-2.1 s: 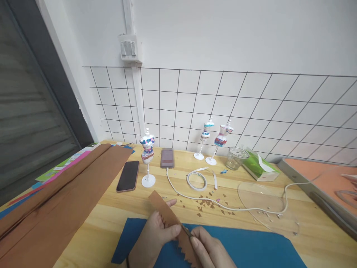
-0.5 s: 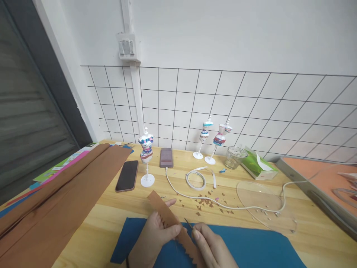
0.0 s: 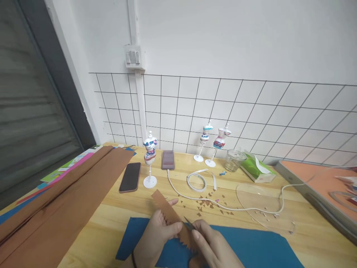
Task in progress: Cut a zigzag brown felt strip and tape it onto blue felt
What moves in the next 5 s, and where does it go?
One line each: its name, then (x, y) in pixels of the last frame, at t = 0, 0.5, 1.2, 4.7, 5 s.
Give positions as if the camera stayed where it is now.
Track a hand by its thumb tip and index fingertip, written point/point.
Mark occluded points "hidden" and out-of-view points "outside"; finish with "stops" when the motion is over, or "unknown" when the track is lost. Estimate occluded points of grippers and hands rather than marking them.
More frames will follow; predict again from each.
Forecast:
brown zigzag felt strip: (180, 227) (179, 225) (179, 226) outside outside
wide blue felt strip: (229, 244) (229, 244) (229, 244) outside (203, 267)
left hand: (185, 223)/(175, 198) (186, 225)/(176, 196) (186, 226)/(177, 197) (137, 266)/(146, 240) outside/(162, 241)
right hand: (194, 235)/(194, 239) (190, 233)/(191, 243) (191, 231)/(194, 247) (230, 253)/(233, 267) (181, 242)/(179, 240)

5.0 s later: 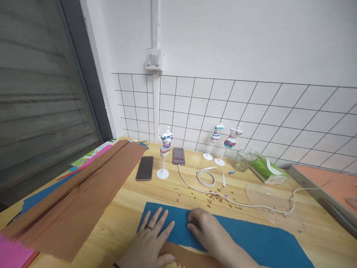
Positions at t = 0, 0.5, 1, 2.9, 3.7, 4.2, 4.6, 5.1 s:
brown zigzag felt strip: (192, 259) (192, 259) (192, 259) (192, 259) (192, 259) (142, 240) (149, 227) (157, 212)
wide blue felt strip: (223, 232) (223, 232) (223, 232) (217, 216) (224, 222) (219, 221) (215, 216) (219, 217)
left hand: (171, 258)/(176, 223) (171, 261)/(175, 224) (171, 260)/(176, 224) (159, 192)/(158, 194) (155, 196)/(149, 193) (156, 200)/(153, 202) (153, 202)/(150, 202) (156, 203)/(157, 192)
right hand: (193, 225)/(190, 224) (197, 210)/(198, 218) (192, 213)/(193, 221) unknown

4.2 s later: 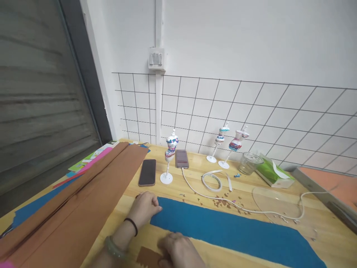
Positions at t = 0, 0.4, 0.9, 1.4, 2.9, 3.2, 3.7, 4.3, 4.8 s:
brown zigzag felt strip: (151, 258) (158, 242) (165, 225) (167, 225) (167, 217) (166, 218) (167, 220) (170, 224) (194, 241)
wide blue felt strip: (231, 231) (223, 223) (227, 223) stops
left hand: (160, 208)/(157, 209) (158, 209)/(155, 209) (161, 211)/(162, 198) (167, 207)/(162, 200) (169, 204)/(159, 212) (169, 204)/(159, 212) (171, 210)/(163, 215) (169, 217)/(165, 216) (163, 218)/(162, 214)

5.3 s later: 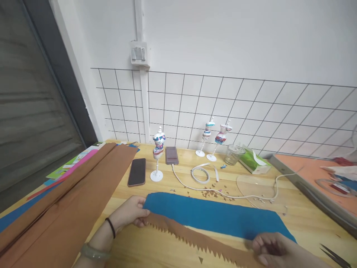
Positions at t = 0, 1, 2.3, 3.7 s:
brown zigzag felt strip: (201, 241) (203, 230) (209, 234) (157, 215)
left hand: (154, 214)/(153, 212) (154, 212)/(153, 209) (151, 207)/(147, 207) (135, 191)/(133, 196)
right hand: (258, 254)/(257, 257) (262, 237)/(263, 239) (301, 250)/(295, 240) (254, 175)/(256, 187)

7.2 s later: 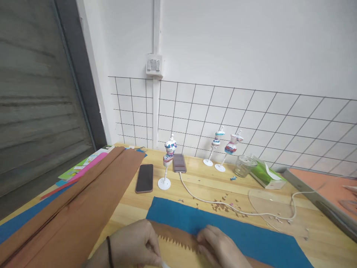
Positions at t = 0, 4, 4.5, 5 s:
brown zigzag felt strip: (192, 241) (248, 206) stops
white tape roll: (165, 264) (164, 236) (163, 238) (160, 237)
left hand: (158, 262)/outside (153, 222)/(153, 231) (146, 226)/(146, 235) (143, 226)/(143, 230)

